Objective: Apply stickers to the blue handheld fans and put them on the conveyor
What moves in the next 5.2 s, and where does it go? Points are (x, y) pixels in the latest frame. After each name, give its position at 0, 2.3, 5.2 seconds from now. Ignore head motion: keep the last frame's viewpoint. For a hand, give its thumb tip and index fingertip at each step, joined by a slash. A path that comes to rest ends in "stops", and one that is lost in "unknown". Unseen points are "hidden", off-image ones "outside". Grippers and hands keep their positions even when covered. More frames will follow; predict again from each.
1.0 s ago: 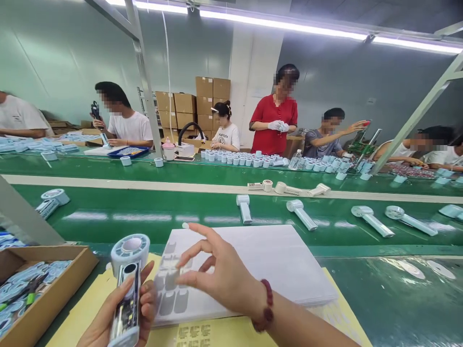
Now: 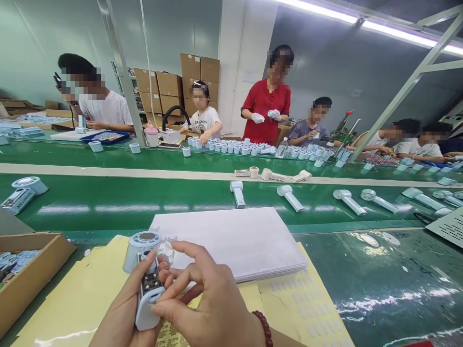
light blue handheld fan: (147, 278) (147, 285) (167, 196)
light blue handheld fan: (23, 194) (23, 194) (124, 243)
left hand: (159, 256)/(160, 252) (146, 274)/(160, 264) (131, 253)/(139, 243)
right hand: (145, 315)/(164, 247) (150, 333)/(162, 328) (161, 266)/(173, 231)

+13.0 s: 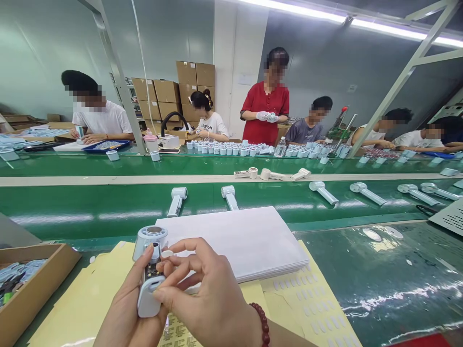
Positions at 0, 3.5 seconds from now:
light blue handheld fan: (150, 269) (156, 280)
left hand: (155, 253)/(161, 246) (158, 292)/(160, 266)
right hand: (153, 302)/(165, 253) (144, 308)/(166, 307)

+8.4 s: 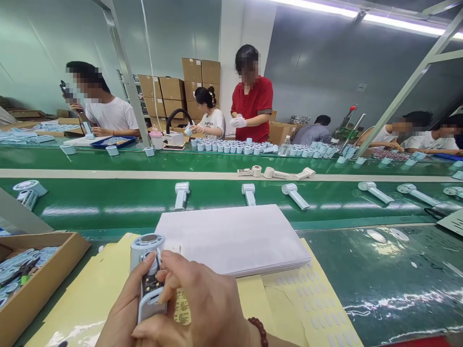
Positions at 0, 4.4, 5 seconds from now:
light blue handheld fan: (149, 280) (159, 194) (159, 194)
light blue handheld fan: (28, 194) hidden (145, 256)
right hand: (127, 324)/(162, 250) (159, 249)/(153, 229) (147, 301)/(169, 252)

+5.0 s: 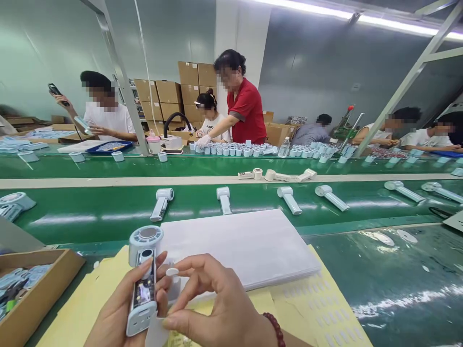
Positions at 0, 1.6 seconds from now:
light blue handheld fan: (144, 278) (157, 302)
left hand: (151, 271)/(160, 255) (158, 288)/(171, 270)
right hand: (148, 336)/(170, 272) outside/(176, 254)

